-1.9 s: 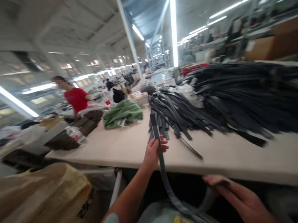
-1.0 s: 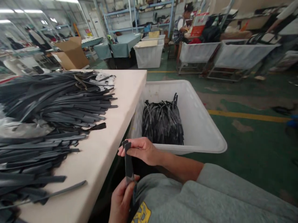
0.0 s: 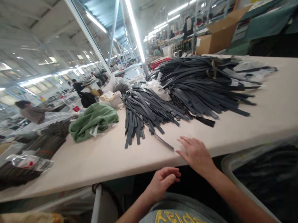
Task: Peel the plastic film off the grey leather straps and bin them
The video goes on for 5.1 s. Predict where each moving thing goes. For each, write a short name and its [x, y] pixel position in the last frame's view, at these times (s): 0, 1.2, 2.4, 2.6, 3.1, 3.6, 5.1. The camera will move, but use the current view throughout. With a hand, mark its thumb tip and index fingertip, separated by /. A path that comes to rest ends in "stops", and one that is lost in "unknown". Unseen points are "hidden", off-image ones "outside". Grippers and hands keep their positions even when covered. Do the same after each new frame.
grey leather strap: [157, 137] [190, 138] [211, 136] [193, 145] [147, 156] [138, 145] [187, 158]
translucent white film strip: hidden hidden [162, 114] [161, 129] [144, 145] [132, 150] [48, 160]
right hand: [181, 149]/[180, 142] [187, 131]/[183, 134] [205, 126]/[201, 128] [186, 136]/[182, 139] [150, 161]/[147, 164] [130, 146]/[130, 149] [185, 159]/[196, 171]

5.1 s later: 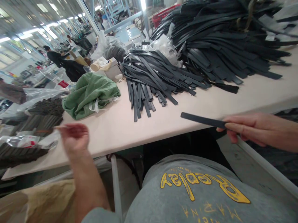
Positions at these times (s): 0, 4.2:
grey leather strap: [219, 125] [166, 153]
translucent white film strip: [49, 139] [179, 161]
left hand: [70, 131]/[79, 131] [125, 108]/[128, 103]

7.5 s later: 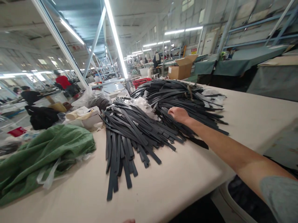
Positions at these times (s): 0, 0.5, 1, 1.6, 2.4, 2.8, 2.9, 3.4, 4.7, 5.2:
translucent white film strip: hidden [153, 114] [166, 129] [185, 172] [205, 191] [229, 210] [226, 214] [203, 205] outside [138, 186]
grey leather strap: hidden hidden hidden hidden hidden hidden hidden hidden [160, 124] [161, 168]
right hand: [168, 113]/[167, 114] [155, 118]/[156, 116] [175, 137]/[174, 139] [215, 216]/[215, 214] outside [242, 222]/[212, 207] [230, 206]/[209, 200] [191, 158]/[189, 167] [161, 127]/[163, 125] [189, 209]/[192, 218]

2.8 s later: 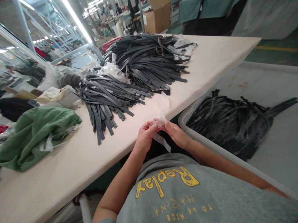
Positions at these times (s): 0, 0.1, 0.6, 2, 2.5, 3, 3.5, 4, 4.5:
translucent white film strip: [162, 121] [159, 123] [147, 123] [36, 175] [112, 128] [109, 131] [112, 135] [117, 131] [109, 133]
grey leather strap: hidden hidden hidden [132, 87] [127, 115] [166, 148] [143, 133] [156, 138] [151, 139]
left hand: [158, 124]/[156, 125] [157, 127]/[156, 128] [154, 153]/[153, 148] [60, 163]/[57, 162] [130, 121]/[131, 123] [127, 121]/[128, 123] [135, 128]/[135, 130] [132, 127]/[134, 129] [139, 136]/[141, 137]
right hand: [165, 123]/[156, 125] [159, 117]/[153, 121] [139, 98]/[141, 106] [133, 89]/[135, 87] [144, 130]/[147, 134] [202, 161]/[200, 162] [148, 135]/[144, 135] [165, 142]/[161, 141] [161, 143]/[155, 136]

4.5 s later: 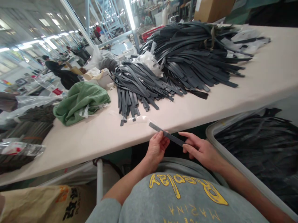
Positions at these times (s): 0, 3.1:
translucent white film strip: [135, 118] [156, 158]
grey leather strap: [173, 138] [153, 156]
left hand: [162, 131]/[163, 132] [111, 121]/[113, 117]
right hand: [185, 145]/[179, 136] [188, 150]/[186, 158]

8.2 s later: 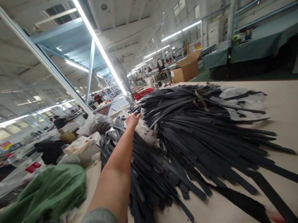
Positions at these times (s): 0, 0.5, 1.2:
translucent white film strip: [141, 115] [116, 117] outside
left hand: [141, 114]/[139, 116] [104, 109]/[104, 110] outside

